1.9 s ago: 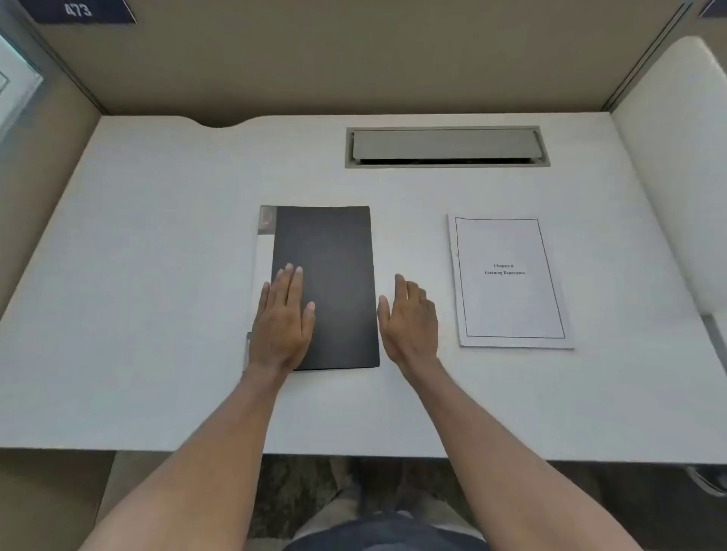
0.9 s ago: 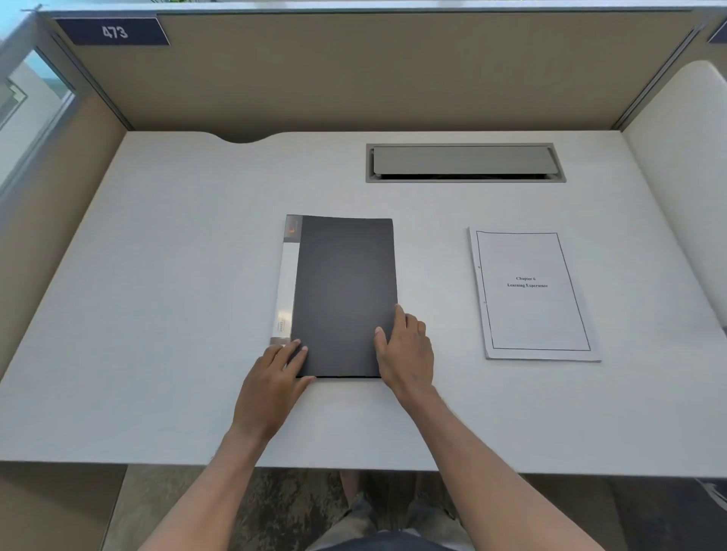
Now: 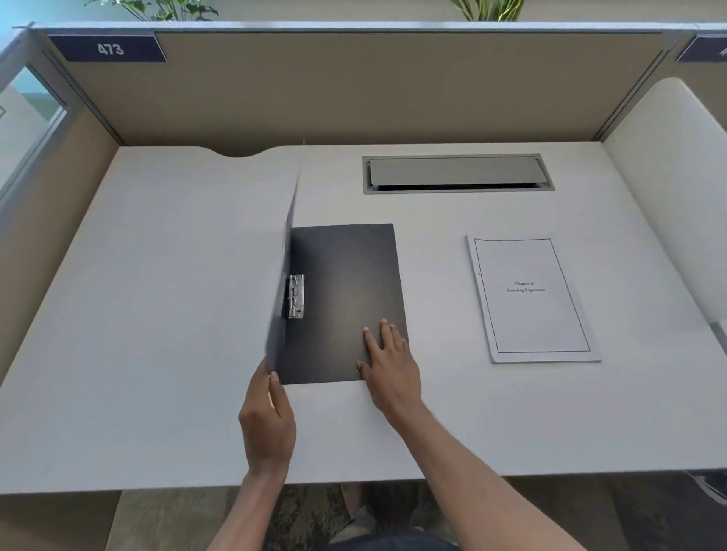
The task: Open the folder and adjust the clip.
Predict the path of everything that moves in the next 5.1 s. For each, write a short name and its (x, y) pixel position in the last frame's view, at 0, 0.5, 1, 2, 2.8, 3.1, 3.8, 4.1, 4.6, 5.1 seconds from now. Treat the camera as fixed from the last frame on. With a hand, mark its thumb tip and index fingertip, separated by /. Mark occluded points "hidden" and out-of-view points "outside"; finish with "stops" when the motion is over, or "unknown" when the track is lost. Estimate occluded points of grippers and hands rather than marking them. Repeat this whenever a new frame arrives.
dark grey clip folder: (324, 301) (284, 302) (289, 306) (296, 302) (297, 304) (295, 303) stops
left hand: (272, 378)/(277, 369) (238, 380)/(252, 387) (243, 373)/(230, 373) (307, 288)/(279, 269) (308, 295)/(280, 265) (296, 305)/(279, 265) (299, 307)/(278, 261) (298, 306)/(278, 260) (311, 268)/(294, 250) (468, 286)/(444, 273)
right hand: (360, 357)/(369, 325) (371, 358)/(381, 325) (375, 359)/(383, 326) (306, 308)/(330, 297) (304, 310)/(328, 300) (302, 298)/(313, 281) (308, 263)/(303, 262) (309, 260)/(303, 258) (343, 265)/(353, 243) (526, 289)/(545, 272)

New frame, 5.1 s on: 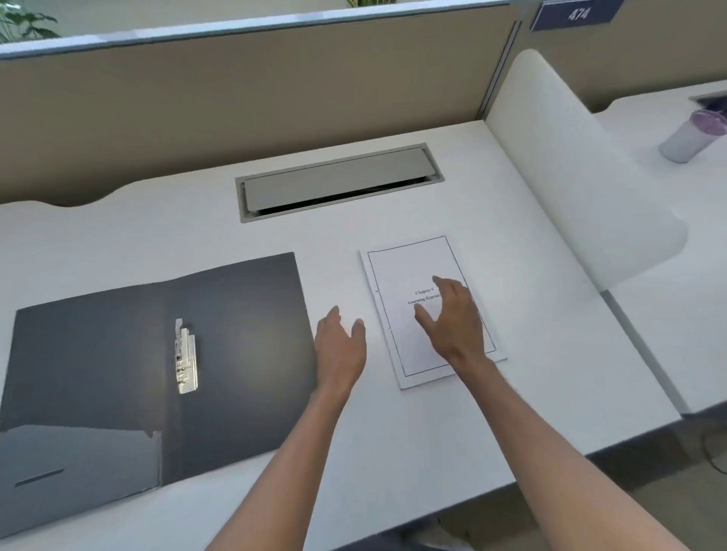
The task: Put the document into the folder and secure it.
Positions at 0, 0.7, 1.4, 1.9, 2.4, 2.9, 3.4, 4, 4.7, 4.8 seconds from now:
white printed document: (429, 309) (429, 307) (429, 306) (418, 299) (314, 334) (260, 349) (248, 351) stops
left hand: (356, 318)/(333, 304) (404, 318)/(390, 331) (390, 320)/(388, 317) (371, 313)/(371, 310) (260, 351)/(263, 347) (149, 348)/(147, 344) (170, 357)/(153, 365) (148, 351)/(165, 353) (165, 304)/(187, 296) (169, 299)/(188, 288)
right hand: (419, 305)/(436, 280) (468, 324)/(484, 305) (467, 320)/(486, 298) (458, 284)/(452, 295) (352, 325)/(346, 328) (294, 340)/(285, 339) (279, 341)/(272, 340) (294, 326)/(297, 330) (304, 333)/(300, 329) (304, 334)/(300, 331)

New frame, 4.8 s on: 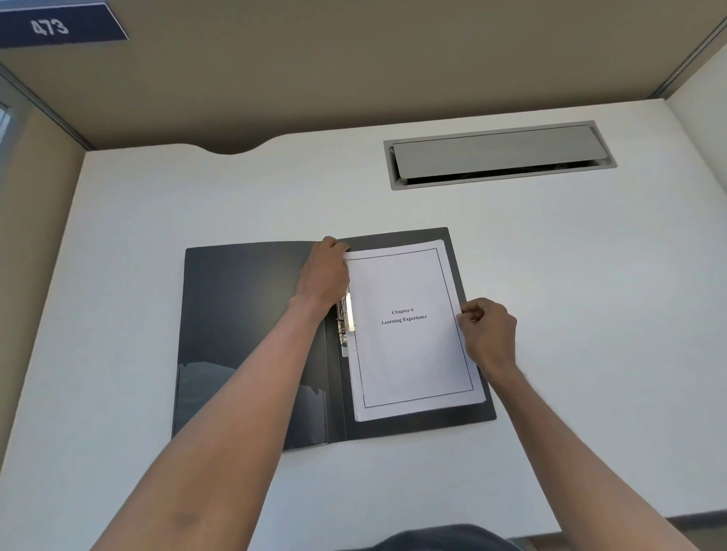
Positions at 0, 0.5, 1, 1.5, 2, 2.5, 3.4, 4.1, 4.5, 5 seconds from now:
left hand: (333, 261)/(346, 252) (330, 263)/(346, 251) (359, 254)/(377, 239) (368, 257)/(388, 247) (363, 251)/(379, 238) (318, 312)/(317, 302) (339, 293)/(349, 284) (333, 287)/(342, 289) (343, 317)/(344, 329) (346, 337)/(332, 338)
right hand: (468, 317)/(462, 313) (473, 326)/(466, 319) (452, 421)/(443, 417) (432, 434)/(423, 428) (451, 414)/(442, 410) (478, 320)/(464, 321) (430, 331)/(446, 289) (430, 337)/(440, 297) stops

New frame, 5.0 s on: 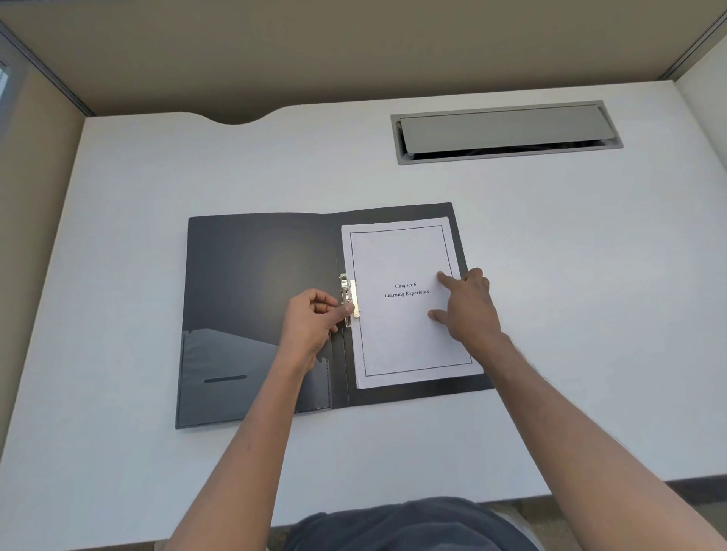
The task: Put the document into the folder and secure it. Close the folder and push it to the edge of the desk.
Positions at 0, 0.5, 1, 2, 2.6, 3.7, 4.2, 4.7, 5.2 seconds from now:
dark grey clip folder: (334, 310) (334, 310) (334, 310) (334, 310) (334, 310) (424, 300) (428, 298) (420, 309) (420, 309)
left hand: (352, 306)/(337, 308) (354, 315)/(332, 330) (354, 316)/(332, 330) (332, 305)/(327, 306) (208, 290)/(171, 285) (383, 181)/(389, 214) (449, 291)/(458, 244) (445, 309)/(446, 273) (365, 313)/(321, 293)
right hand: (434, 311)/(444, 273) (434, 311)/(444, 273) (434, 311)/(443, 274) (439, 305)/(453, 268) (439, 308)/(458, 273) (450, 195)/(434, 189) (470, 286)/(476, 250) (460, 319)/(472, 283) (452, 322)/(465, 287)

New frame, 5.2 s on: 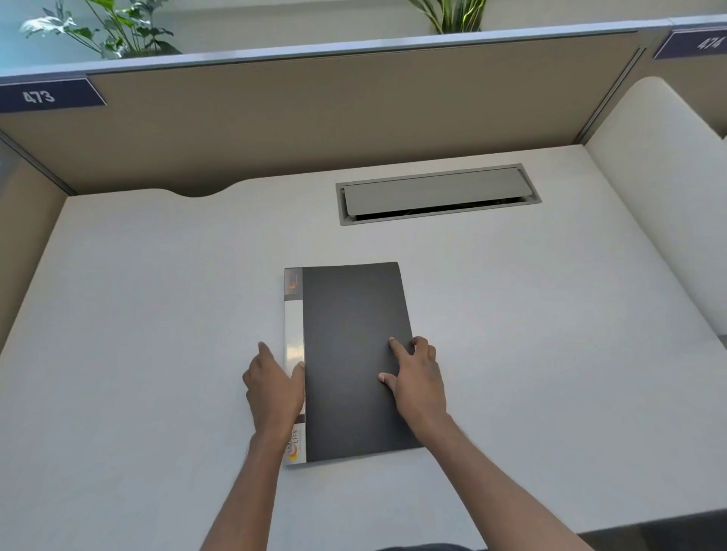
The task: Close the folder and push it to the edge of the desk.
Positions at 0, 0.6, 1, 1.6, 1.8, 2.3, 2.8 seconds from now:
dark grey clip folder: (353, 360) (353, 360) (352, 359) (348, 373) (336, 377) (275, 329) (266, 258)
left hand: (299, 365)/(259, 347) (307, 355)/(274, 347) (298, 354)/(291, 346) (290, 366)/(285, 355) (276, 364)/(271, 357) (216, 323)/(209, 327) (215, 250)/(212, 263)
right hand: (382, 370)/(395, 335) (382, 368)/(395, 334) (382, 371)/(394, 336) (378, 371)/(407, 339) (367, 372)/(395, 339) (303, 325)/(331, 292) (288, 256)/(316, 231)

